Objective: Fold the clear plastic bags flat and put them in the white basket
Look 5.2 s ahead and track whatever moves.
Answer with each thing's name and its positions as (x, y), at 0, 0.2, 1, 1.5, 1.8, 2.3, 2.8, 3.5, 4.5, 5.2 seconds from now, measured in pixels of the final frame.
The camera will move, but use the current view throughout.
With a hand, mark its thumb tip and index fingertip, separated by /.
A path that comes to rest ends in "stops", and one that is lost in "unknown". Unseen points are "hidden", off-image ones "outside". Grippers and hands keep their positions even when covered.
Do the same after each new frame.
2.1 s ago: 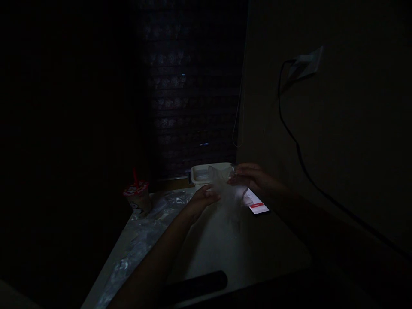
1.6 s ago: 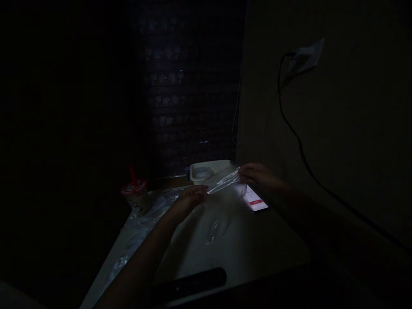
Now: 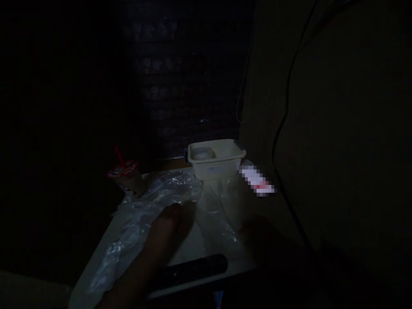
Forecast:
clear plastic bag: (216, 219) (218, 217) (216, 216) (215, 214) (214, 221) (214, 221) (220, 221) (220, 229) (227, 217) (237, 221)
left hand: (186, 217)/(190, 209) (223, 236)/(225, 214) (237, 255)/(232, 229) (236, 252)/(232, 225) (204, 257)/(208, 239) (203, 245)/(196, 231) (202, 250)/(201, 235) (213, 265)/(211, 234) (250, 275)/(250, 242) (229, 211)/(234, 204)

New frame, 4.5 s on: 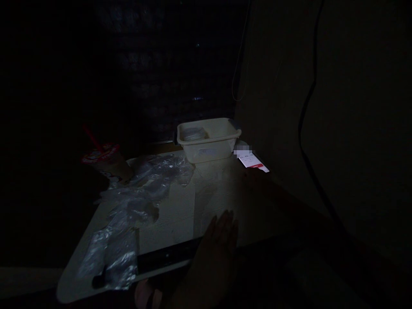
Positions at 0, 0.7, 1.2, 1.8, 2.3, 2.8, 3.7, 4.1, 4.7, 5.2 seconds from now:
clear plastic bag: (219, 199) (229, 203) (223, 200) (219, 203) (221, 201) (222, 202) (215, 206) (219, 206) (214, 211) (216, 215)
left hand: (240, 252)/(241, 222) (220, 193)/(226, 187) (226, 179)/(226, 180) (214, 186)/(214, 187) (226, 205)/(225, 187) (224, 208)/(223, 189) (182, 236)/(188, 207) (196, 244)/(207, 217) (199, 226)/(205, 219) (197, 228)/(205, 221)
right hand: (242, 177)/(245, 177) (229, 174)/(230, 169) (235, 190)/(236, 174) (235, 197)/(230, 187) (234, 200)/(227, 189) (243, 213)/(232, 203) (239, 249)/(234, 247) (246, 237)/(235, 236) (236, 256)/(227, 227) (239, 234)/(231, 229)

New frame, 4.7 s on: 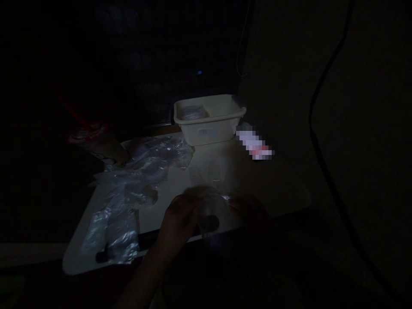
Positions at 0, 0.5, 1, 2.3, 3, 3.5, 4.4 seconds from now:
clear plastic bag: (214, 193) (216, 197) (218, 201) (213, 191) (213, 195) (211, 186) (211, 187)
left hand: (198, 208)/(205, 201) (196, 210)/(204, 204) (195, 209)/(204, 205) (192, 196)/(194, 193) (197, 201)/(200, 197) (194, 196)/(190, 185) (200, 200)/(204, 183)
right hand: (235, 235)/(227, 209) (239, 215)/(231, 210) (242, 205)/(235, 204) (236, 185)/(234, 186) (234, 189)/(232, 191) (233, 186)/(232, 188) (232, 182)/(228, 165)

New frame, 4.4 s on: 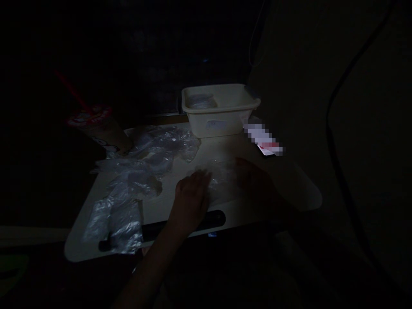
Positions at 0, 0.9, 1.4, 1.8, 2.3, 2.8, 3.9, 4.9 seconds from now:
clear plastic bag: (218, 181) (213, 181) (213, 180) (216, 179) (213, 178) (213, 179) (220, 172) (210, 178)
left hand: (206, 194)/(211, 177) (214, 201)/(201, 176) (215, 189)/(210, 172) (216, 191)/(205, 172) (227, 203)/(230, 191) (227, 202)/(234, 200) (203, 164)/(204, 165) (202, 174)/(202, 176)
right hand: (239, 178)/(236, 160) (224, 186)/(221, 169) (215, 183)/(210, 168) (223, 182)/(224, 164) (226, 178)/(223, 164) (227, 178)/(224, 164) unknown

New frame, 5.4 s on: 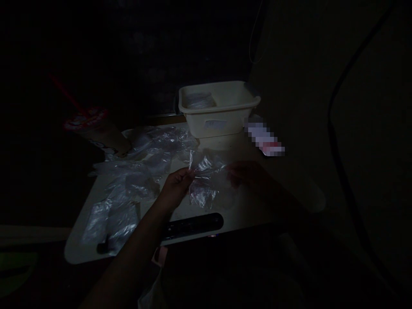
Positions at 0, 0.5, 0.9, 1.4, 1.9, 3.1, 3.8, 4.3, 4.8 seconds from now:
clear plastic bag: (209, 179) (209, 178) (210, 183) (211, 184) (215, 185) (205, 187) (213, 186) (214, 185) (207, 175)
left hand: (198, 174)/(198, 179) (196, 174)/(195, 179) (194, 177)/(195, 178) (191, 180)/(193, 183) (201, 190)/(205, 173) (200, 194)/(200, 175) (202, 194)/(201, 175) (202, 194)/(201, 173) (205, 169)/(205, 170)
right hand: (230, 171)/(227, 171) (232, 169)/(227, 168) (234, 170)/(230, 172) (232, 170)/(230, 171) (231, 172)/(225, 165) (198, 195)/(203, 172) (223, 180)/(226, 164) (224, 168)/(224, 171) (218, 148)/(214, 147)

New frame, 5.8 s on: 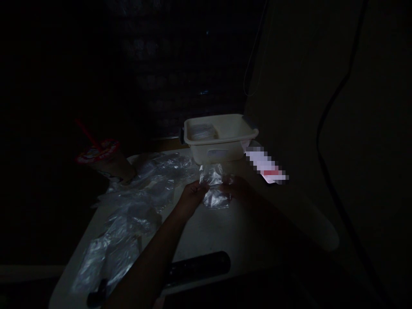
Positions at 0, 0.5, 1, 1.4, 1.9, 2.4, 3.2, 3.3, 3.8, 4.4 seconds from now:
clear plastic bag: (215, 186) (217, 187) (216, 194) (216, 194) (211, 202) hidden hidden hidden hidden hidden
left hand: (211, 187)/(212, 188) (211, 188)/(213, 189) (205, 192)/(210, 190) (203, 189)/(208, 186) (212, 205)/(209, 188) unknown

